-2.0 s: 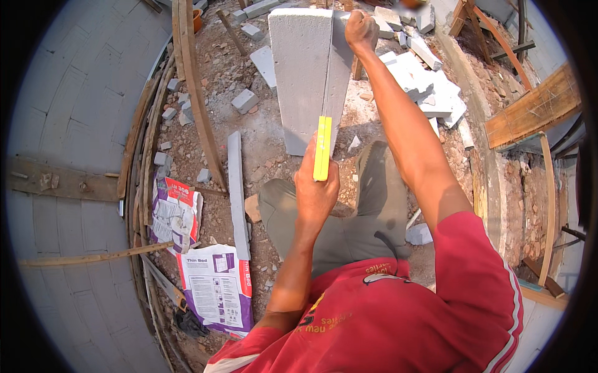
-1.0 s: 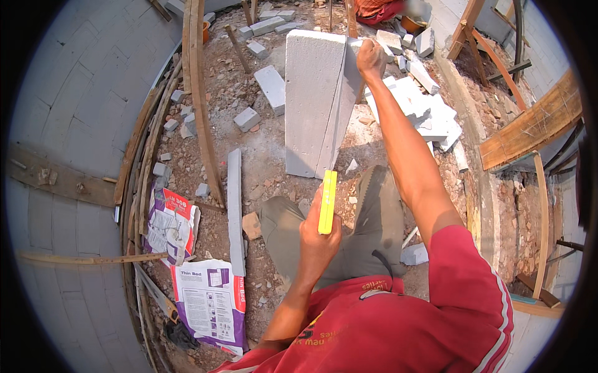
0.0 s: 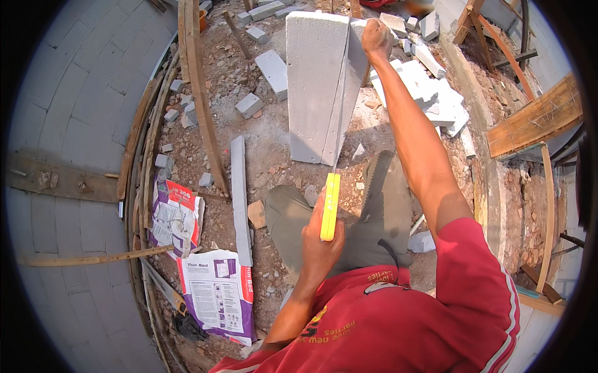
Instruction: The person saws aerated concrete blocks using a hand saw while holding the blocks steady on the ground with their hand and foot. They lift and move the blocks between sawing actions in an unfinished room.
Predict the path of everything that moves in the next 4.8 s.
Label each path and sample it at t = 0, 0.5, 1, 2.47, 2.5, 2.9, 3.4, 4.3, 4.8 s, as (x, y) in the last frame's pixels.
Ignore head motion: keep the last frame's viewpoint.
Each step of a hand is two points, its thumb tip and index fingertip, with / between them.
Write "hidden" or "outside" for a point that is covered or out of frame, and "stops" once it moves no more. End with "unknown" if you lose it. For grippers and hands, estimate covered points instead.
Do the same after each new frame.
hand saw with yellow handle: (334, 173) (335, 119) (339, 164) (338, 165) (336, 153) (342, 127) (334, 98) (339, 120) (332, 170)
left hand: (336, 199)/(324, 172) (335, 170)/(327, 141) (342, 194)/(333, 167) (344, 198)/(327, 176) (344, 195)/(327, 174) (351, 164)/(336, 147) (343, 129)/(328, 115) (349, 156)/(334, 143) (341, 201)/(329, 187)
right hand: (373, 20)/(367, 25) (366, 20)/(362, 27) (371, 18)/(366, 23) (363, 16)/(365, 20) (363, 16)/(364, 20) (366, 16)/(363, 23) (361, 14)/(361, 23) (369, 18)/(367, 25) (372, 15)/(371, 21)

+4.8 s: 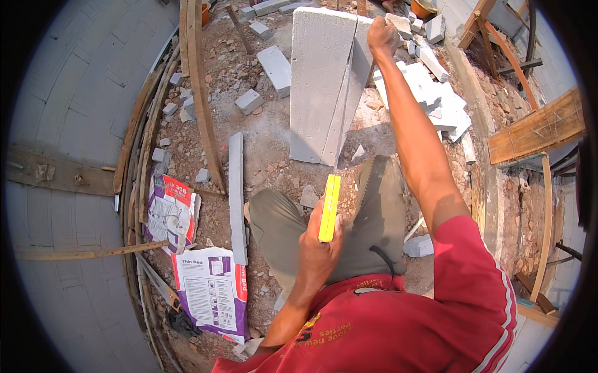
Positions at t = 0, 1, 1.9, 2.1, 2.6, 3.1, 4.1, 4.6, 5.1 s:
hand saw with yellow handle: (335, 173) (343, 130) (341, 157) (334, 154) (334, 166) (349, 131) (329, 183) (337, 150) (341, 113)
large grey aerated concrete block: (327, 80) (326, 83) (332, 83) (325, 84) (327, 90) (334, 91) (328, 86) (331, 81) (325, 80)
left hand: (342, 206)/(330, 190) (350, 167)/(337, 147) (345, 197)/(332, 178) (338, 193)/(325, 175) (342, 214)/(327, 191) (356, 177)/(338, 157) (331, 206)/(322, 190) (344, 182)/(333, 164) (346, 146)/(336, 138)
right hand: (382, 15)/(381, 21) (380, 15)/(379, 18) (377, 24)/(382, 23) (352, 11)/(358, 12) (350, 12)/(354, 15) (363, 14)/(369, 17) (348, 10)/(354, 16) (348, 12)/(355, 18) (341, 10)/(348, 17)

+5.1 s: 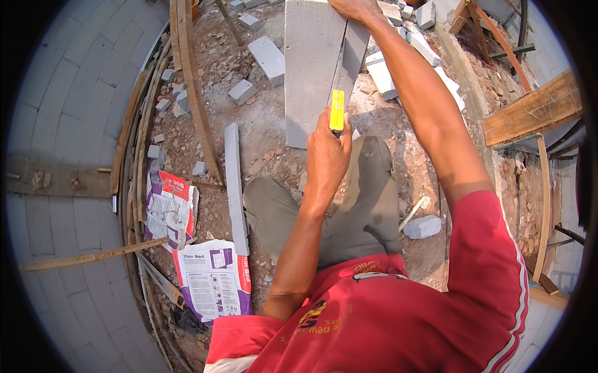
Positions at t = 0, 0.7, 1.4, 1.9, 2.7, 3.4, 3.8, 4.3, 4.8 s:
hand saw with yellow handle: (338, 95) (341, 105) (341, 139) (345, 95) (337, 104) (337, 114) (339, 107) (339, 123) (331, 164)
large grey aerated concrete block: (320, 65) (324, 67) (330, 73) (325, 71) (321, 70) (322, 69) (318, 71) (324, 75) (327, 76)
left hand: (345, 127)/(334, 120) (347, 133)/(336, 123) (349, 176)/(337, 164) (352, 130)/(339, 116) (345, 132)/(332, 120) (345, 141)/(334, 132) (349, 138)/(335, 129) (350, 157)/(335, 145) (342, 186)/(327, 170)
right hand: outside/(340, 4) outside/(345, 3) (353, 1)/(358, 6) outside/(355, 1) outside outside/(344, 2) outside outside/(359, 4) outside/(348, 3)

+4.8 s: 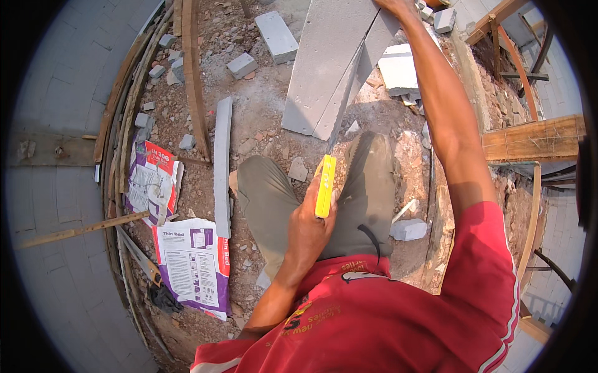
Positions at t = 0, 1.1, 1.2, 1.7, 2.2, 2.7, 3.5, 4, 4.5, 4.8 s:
hand saw with yellow handle: (330, 156) (348, 119) (333, 143) (348, 102) (336, 124) (320, 165) (331, 152) (343, 101) (335, 129) (328, 147)
left hand: (338, 181)/(325, 162) (355, 157)/(338, 135) (344, 186)/(324, 163) (356, 136)/(342, 114) (344, 163)/(326, 143) (325, 198)/(312, 177) (329, 188)/(320, 171) (343, 132)/(331, 123) (337, 163)/(326, 147) (329, 188)/(317, 168)

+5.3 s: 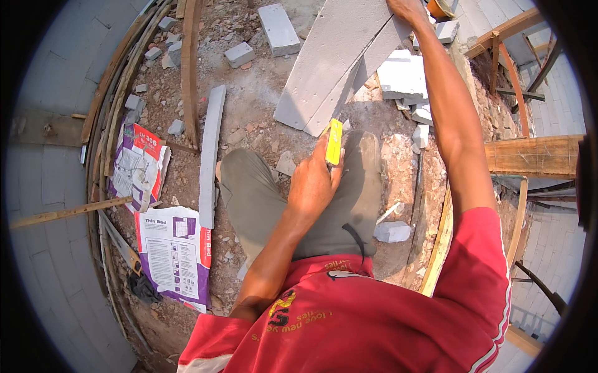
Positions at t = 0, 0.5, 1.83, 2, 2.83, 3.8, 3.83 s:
hand saw with yellow handle: (336, 122) (314, 164) (334, 102) (336, 119) (324, 139) (327, 130) (334, 114)
left hand: (337, 158)/(326, 138) (316, 190)/(308, 172) (336, 138)/(322, 127) (333, 151)/(324, 139) (323, 163)/(315, 153) (325, 159)/(315, 146) (329, 148)/(318, 136)

